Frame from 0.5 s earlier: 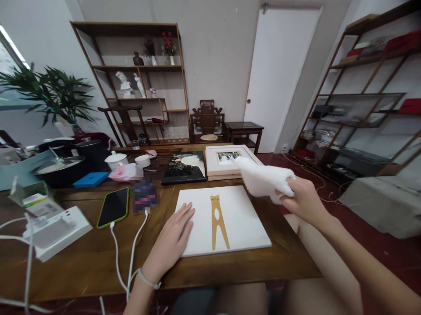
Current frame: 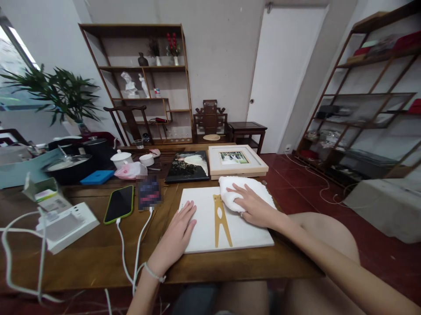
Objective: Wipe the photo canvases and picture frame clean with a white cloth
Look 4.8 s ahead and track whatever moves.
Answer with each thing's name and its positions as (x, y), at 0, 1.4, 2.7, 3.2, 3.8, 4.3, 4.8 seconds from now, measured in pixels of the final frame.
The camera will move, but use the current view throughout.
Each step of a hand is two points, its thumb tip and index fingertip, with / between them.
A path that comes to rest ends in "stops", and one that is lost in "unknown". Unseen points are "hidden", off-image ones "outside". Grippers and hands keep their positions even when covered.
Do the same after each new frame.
white cloth: (245, 194) (252, 218) (232, 205) (229, 203) (227, 234) (219, 216) (225, 207)
left hand: (195, 221)/(198, 207) (197, 222)/(200, 207) (194, 219)/(198, 206) (192, 220)/(199, 207) (192, 219)/(197, 206) (190, 215)/(192, 196) (196, 220)/(202, 208)
right hand: (248, 213)/(235, 210) (275, 246)/(259, 247) (218, 228)/(207, 218) (218, 220)/(211, 216) (226, 275)/(211, 266) (208, 239)/(198, 233) (230, 225)/(228, 221)

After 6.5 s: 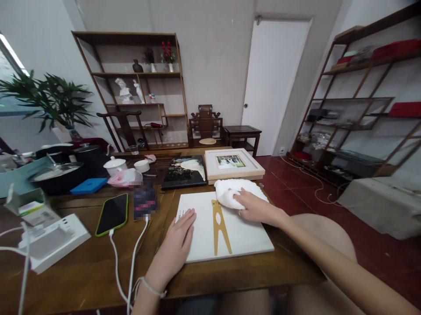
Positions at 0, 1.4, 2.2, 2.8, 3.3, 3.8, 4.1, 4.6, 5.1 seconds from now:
white cloth: (239, 195) (240, 210) (236, 229) (235, 228) (227, 201) (233, 251) (230, 219) (216, 227) (227, 201)
left hand: (193, 228)/(201, 216) (194, 227)/(199, 215) (193, 228)/(200, 216) (193, 227)/(200, 215) (193, 227)/(200, 215) (192, 226)/(199, 215) (193, 227)/(200, 214) (189, 220)/(189, 203) (195, 228)/(199, 217)
right hand: (244, 210)/(236, 210) (238, 231)/(227, 224) (252, 258)/(231, 255) (228, 258)/(213, 250) (228, 216)/(216, 213) (217, 295)/(214, 287) (233, 242)/(214, 234) (214, 254)/(201, 255) (226, 212)/(218, 213)

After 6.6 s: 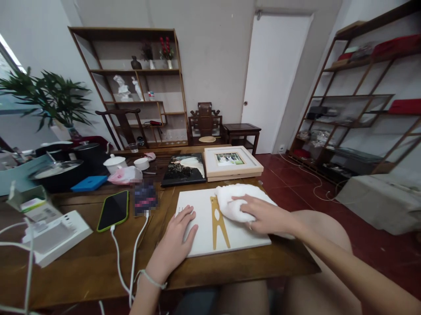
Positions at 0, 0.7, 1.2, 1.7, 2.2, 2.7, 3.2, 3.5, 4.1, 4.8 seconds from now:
white cloth: (245, 203) (256, 230) (239, 193) (254, 226) (236, 202) (243, 209) (241, 226) (238, 217) (233, 238) (216, 212)
left hand: (196, 226)/(198, 216) (196, 227)/(199, 215) (195, 226)/(198, 216) (196, 226)/(198, 216) (196, 226)/(197, 216) (196, 226)/(198, 216) (196, 226)/(198, 217) (196, 226)/(199, 216) (192, 223)/(198, 215) (190, 219)/(190, 198)
right hand: (252, 224)/(242, 224) (275, 264)/(255, 264) (234, 207)/(228, 206) (258, 248)/(249, 247) (232, 224)/(221, 219) (244, 228)/(231, 221) (253, 257)/(233, 253) (249, 243)/(229, 238) (241, 274)/(218, 271) (213, 240)/(199, 236)

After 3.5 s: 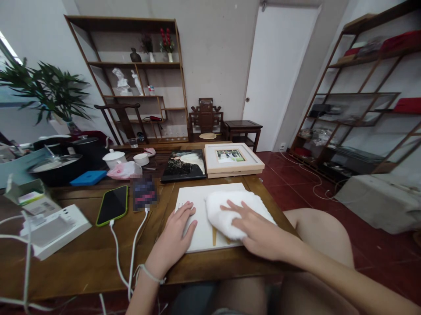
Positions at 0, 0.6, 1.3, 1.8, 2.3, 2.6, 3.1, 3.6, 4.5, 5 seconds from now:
white cloth: (238, 214) (233, 234) (216, 208) (226, 201) (193, 192) (216, 187) (258, 232) (238, 187) (238, 188) (253, 223)
left hand: (195, 222)/(199, 212) (191, 219)/(197, 211) (189, 214)/(190, 194) (196, 219)/(201, 210) stops
right hand: (249, 240)/(229, 234) (241, 270)/(217, 267) (212, 236)/(198, 232) (237, 218)/(224, 216) (187, 205)/(180, 205) (219, 196)/(212, 198) (283, 268)/(262, 265) (241, 201)/(231, 200) (241, 205)/(230, 203) (266, 264)/(250, 261)

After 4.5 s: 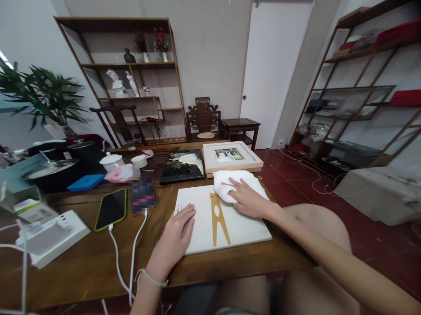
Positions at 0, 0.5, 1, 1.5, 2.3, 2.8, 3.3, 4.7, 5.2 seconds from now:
white cloth: (237, 187) (253, 222) (239, 193) (238, 208) (226, 211) (223, 205) (224, 197) (194, 193) (233, 188)
right hand: (241, 204)/(229, 202) (267, 263)/(252, 260) (226, 210)/(224, 208) (233, 233)/(228, 229) (218, 237)/(214, 231) (207, 228)/(204, 224) (206, 211)/(204, 206) (178, 200)/(183, 202) (225, 198)/(225, 198)

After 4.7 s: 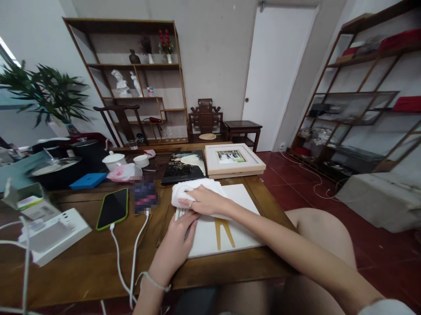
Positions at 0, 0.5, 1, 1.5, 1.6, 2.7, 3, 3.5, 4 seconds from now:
white cloth: (196, 193) (236, 190) (259, 240) (239, 192) (240, 194) (245, 216) (246, 214) (239, 195) (251, 213)
right hand: (180, 201)/(185, 202) (228, 200)/(227, 200) (267, 290)/(267, 286) (231, 206)/(231, 206) (232, 210)/(232, 211) (241, 241)/(238, 240) (240, 237)/(240, 236) (230, 204)/(232, 206) (248, 225)/(249, 225)

